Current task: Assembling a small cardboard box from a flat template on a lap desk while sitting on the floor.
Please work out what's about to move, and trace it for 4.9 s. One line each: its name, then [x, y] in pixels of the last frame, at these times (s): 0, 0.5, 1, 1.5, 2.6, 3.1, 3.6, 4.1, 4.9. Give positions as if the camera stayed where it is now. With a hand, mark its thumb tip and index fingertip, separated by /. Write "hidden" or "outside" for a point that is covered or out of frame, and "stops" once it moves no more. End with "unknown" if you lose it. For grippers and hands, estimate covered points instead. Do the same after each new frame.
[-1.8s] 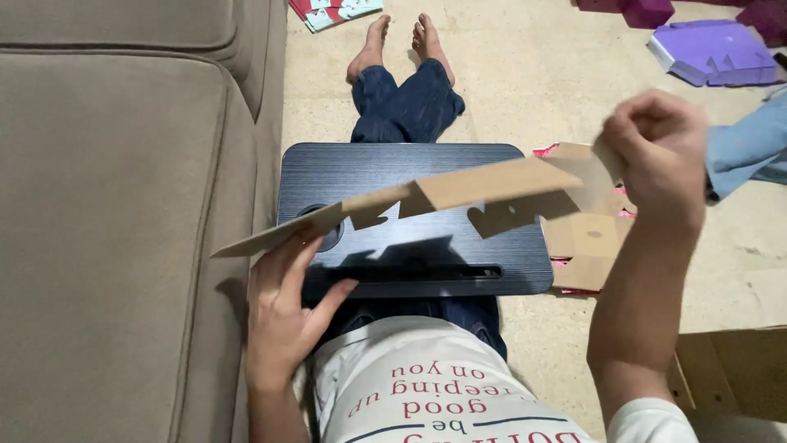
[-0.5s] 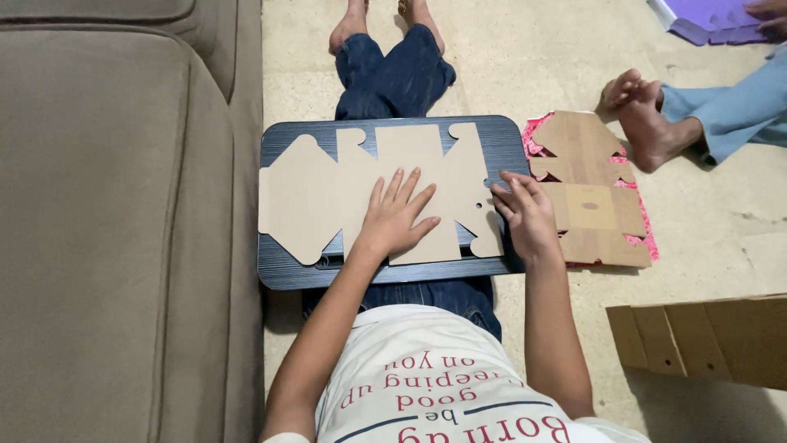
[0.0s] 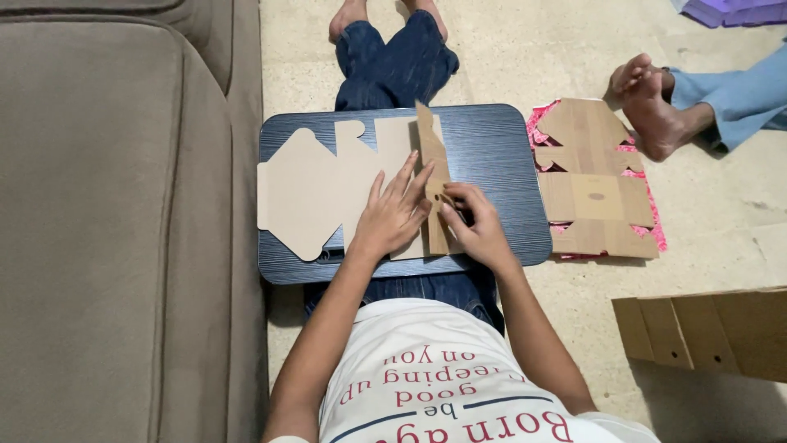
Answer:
left hand: [432, 198]/[434, 161] [436, 210]/[435, 183] [436, 211]/[434, 183] [436, 210]/[434, 183] [434, 209]/[431, 181] [435, 210]/[431, 182] [440, 209]/[431, 183] [438, 200]/[432, 171] [397, 221]/[407, 155]
right hand: [440, 209]/[443, 193] [452, 209]/[455, 207] [449, 208]/[452, 209] [443, 175]/[444, 177] [443, 172]/[446, 179] [449, 182]/[448, 188] [447, 189]/[449, 176] [461, 186]/[449, 173] [420, 204]/[439, 172]

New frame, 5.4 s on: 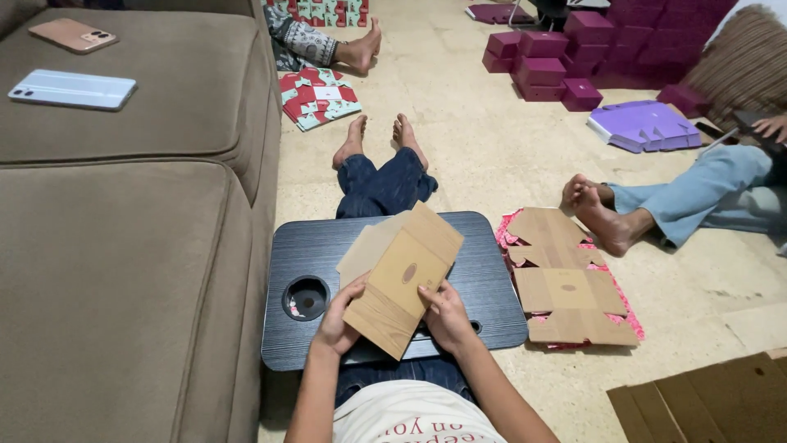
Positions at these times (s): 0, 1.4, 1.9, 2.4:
wood-grain cardboard box template: [402, 278] [397, 272] [390, 273] [384, 271]
left hand: [361, 285]/[375, 265] [374, 299]/[385, 321] [372, 296]/[379, 319] [373, 296]/[383, 314]
right hand: [420, 286]/[421, 274] [388, 299]/[386, 320] [391, 299]/[393, 316] [408, 285]/[395, 313]

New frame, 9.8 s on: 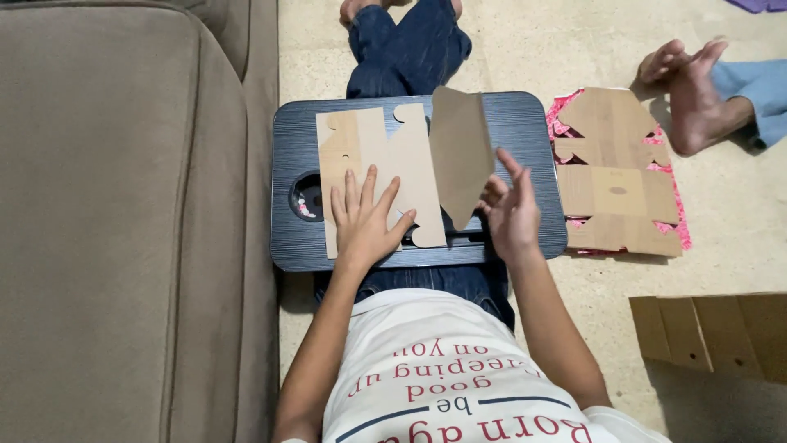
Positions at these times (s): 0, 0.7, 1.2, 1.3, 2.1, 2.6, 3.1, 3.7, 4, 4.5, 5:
wood-grain cardboard box template: [403, 175] [386, 175] [387, 176] [385, 173] [384, 178] [385, 177] [386, 175] [387, 172] [414, 180] [412, 183] [401, 175]
left hand: [414, 212]/[397, 180] [416, 206]/[400, 176] [415, 204]/[398, 174] [415, 203]/[398, 173] [415, 203]/[397, 172] [416, 204]/[397, 174] [415, 203]/[397, 173] [422, 210]/[405, 173] [415, 210]/[401, 172] [380, 214]/[361, 173] [334, 203]/[339, 173]
right hand: [523, 171]/[494, 155] [432, 209]/[428, 202] [436, 168]/[439, 173] [433, 156]/[436, 160] [438, 197]/[444, 202] [435, 162]/[438, 170] [429, 151]/[432, 158] [424, 239]/[428, 205] [422, 246]/[426, 196] [419, 263]/[418, 208] [478, 195]/[485, 178]

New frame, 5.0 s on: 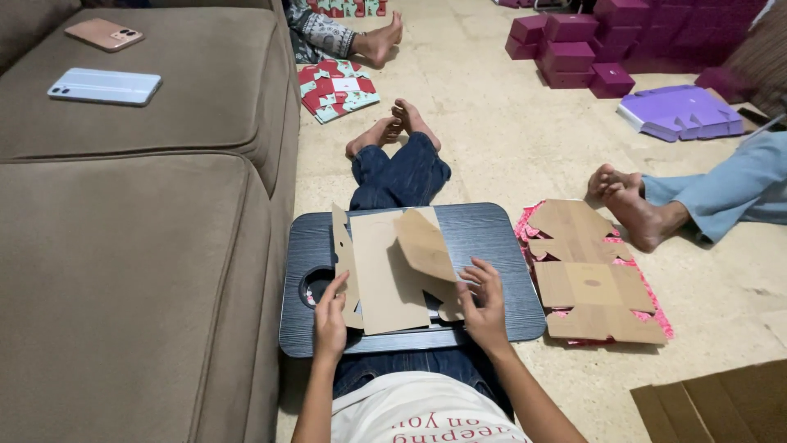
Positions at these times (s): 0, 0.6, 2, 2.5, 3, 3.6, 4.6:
wood-grain cardboard box template: [396, 271] [414, 269] [452, 260] [454, 260] [447, 261] [450, 262] [444, 258]
left hand: [340, 296]/[344, 271] [320, 287]/[336, 272] [372, 288]/[387, 285] [396, 296]/[385, 290] [392, 297]/[397, 311] [392, 294]/[403, 313] [357, 288]/[374, 310]
right hand: [461, 285]/[466, 271] [484, 292]/[500, 290] [405, 292]/[401, 300] [423, 283]/[418, 309] [412, 294]/[410, 316] [411, 288]/[407, 317] [415, 291]/[406, 309]

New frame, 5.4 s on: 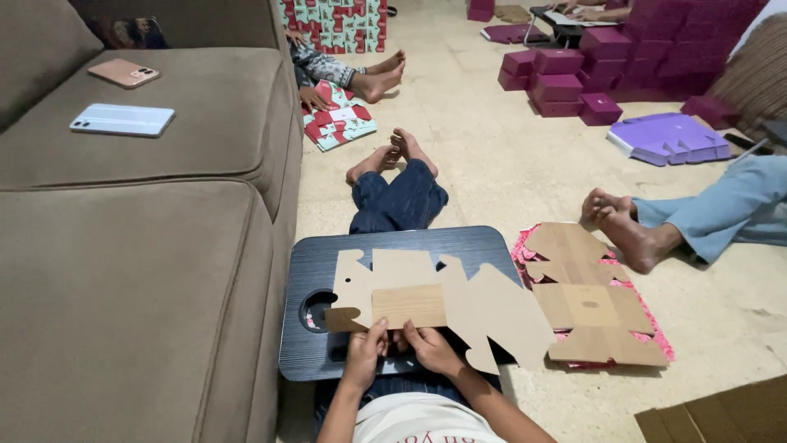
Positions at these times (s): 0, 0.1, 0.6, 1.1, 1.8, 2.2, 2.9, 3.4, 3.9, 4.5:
wood-grain cardboard box template: [433, 302] [432, 305] [425, 291] [423, 287] [415, 296] [402, 289] [405, 277] [399, 278] [391, 278] [389, 282]
left hand: [385, 319]/[381, 346] [380, 319]/[378, 342] [384, 320]/[390, 341] [395, 311]/[400, 343] [386, 311]/[395, 331] [369, 306]/[379, 327] [407, 301]/[410, 328] [411, 306]/[412, 322] [406, 302]/[410, 318] [408, 302]/[413, 314]
right hand: [406, 321]/[400, 345] [408, 321]/[398, 341] [406, 318]/[409, 348] [414, 311]/[413, 340] [404, 316]/[401, 335] [411, 312]/[404, 326] [425, 306]/[424, 337] [423, 304]/[422, 329] stops

